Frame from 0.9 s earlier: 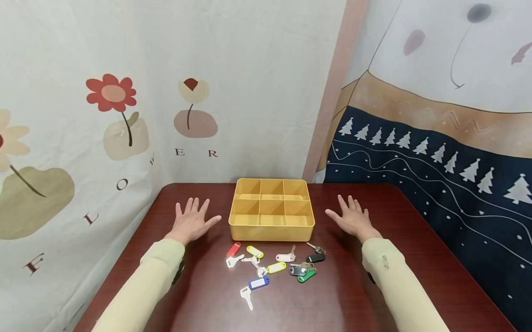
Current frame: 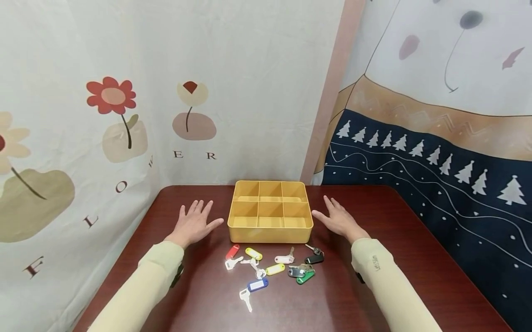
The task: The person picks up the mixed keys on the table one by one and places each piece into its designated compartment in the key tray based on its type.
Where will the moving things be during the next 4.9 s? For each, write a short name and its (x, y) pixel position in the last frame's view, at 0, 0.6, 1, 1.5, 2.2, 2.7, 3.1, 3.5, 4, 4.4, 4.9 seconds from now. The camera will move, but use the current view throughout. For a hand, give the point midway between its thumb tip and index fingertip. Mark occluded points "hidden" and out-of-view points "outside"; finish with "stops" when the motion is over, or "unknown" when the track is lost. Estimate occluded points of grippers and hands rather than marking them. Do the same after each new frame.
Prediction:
key with red tag: (232, 254) (232, 254) (232, 254) (232, 254) (232, 254) (233, 253) (233, 252) (232, 253) (231, 253) (227, 252) (228, 230)
left hand: (208, 211) (209, 215) (210, 222) (215, 232) (221, 253) (223, 255) (223, 258) (222, 259) (222, 257) (221, 245) (222, 221)
right hand: (313, 204) (300, 205) (295, 210) stops

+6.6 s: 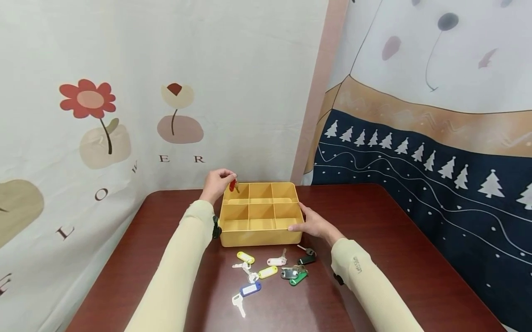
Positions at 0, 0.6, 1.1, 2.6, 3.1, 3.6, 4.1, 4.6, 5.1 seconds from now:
key with red tag: (233, 185) (234, 203) stops
key with blue tag: (246, 292) (246, 292) (246, 292) (246, 292) (246, 292) (249, 292) (249, 292) (248, 290) (243, 279)
left hand: (228, 177) (229, 174) (231, 178) (226, 247) (235, 279) (235, 296) (234, 298) (234, 291) (233, 273)

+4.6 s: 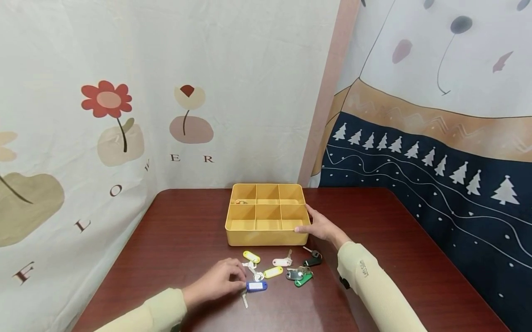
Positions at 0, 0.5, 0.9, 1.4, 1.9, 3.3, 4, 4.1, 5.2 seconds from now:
key with blue tag: (252, 288) (248, 277) (247, 265) (249, 251) (251, 236) (261, 199) (264, 190) (264, 189) (266, 196)
left hand: (238, 288) (238, 270) (238, 256) (241, 243) (243, 228) (253, 190) (257, 180) (258, 180) (260, 176)

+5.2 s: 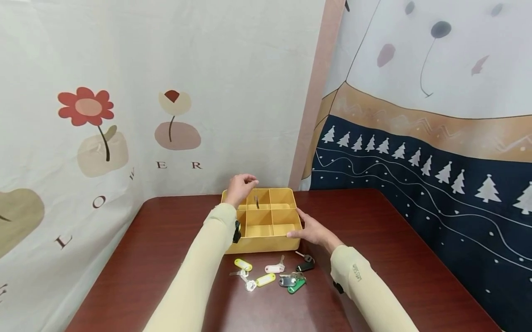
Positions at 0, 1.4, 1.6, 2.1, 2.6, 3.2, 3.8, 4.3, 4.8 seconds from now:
left hand: (250, 181) (241, 184) (240, 184) (239, 189) (237, 197) (233, 205) (230, 215) (229, 226) (228, 244)

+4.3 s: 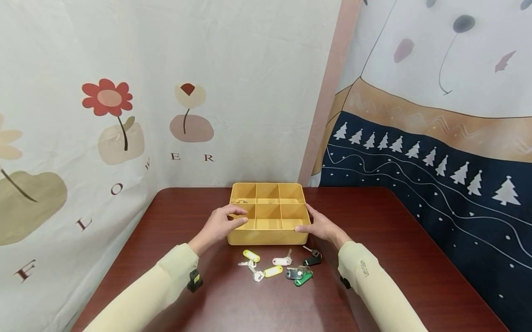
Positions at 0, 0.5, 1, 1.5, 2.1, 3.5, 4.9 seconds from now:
key with yellow tag: (251, 258) (251, 258) (251, 258) (254, 259) (254, 257) (253, 250) (244, 212)
left hand: (239, 218) (238, 236) (241, 254) (247, 262) (247, 258) (244, 242) (235, 204)

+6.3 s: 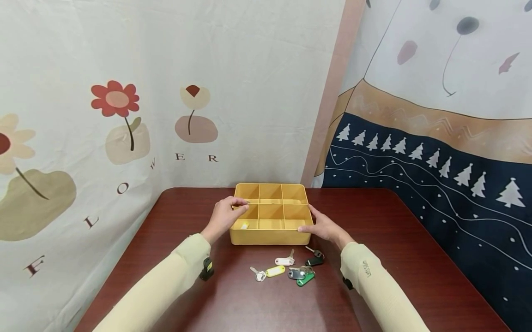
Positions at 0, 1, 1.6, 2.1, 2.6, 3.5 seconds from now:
left hand: (240, 206) (245, 222) (251, 249) (256, 268) (258, 276) (259, 277)

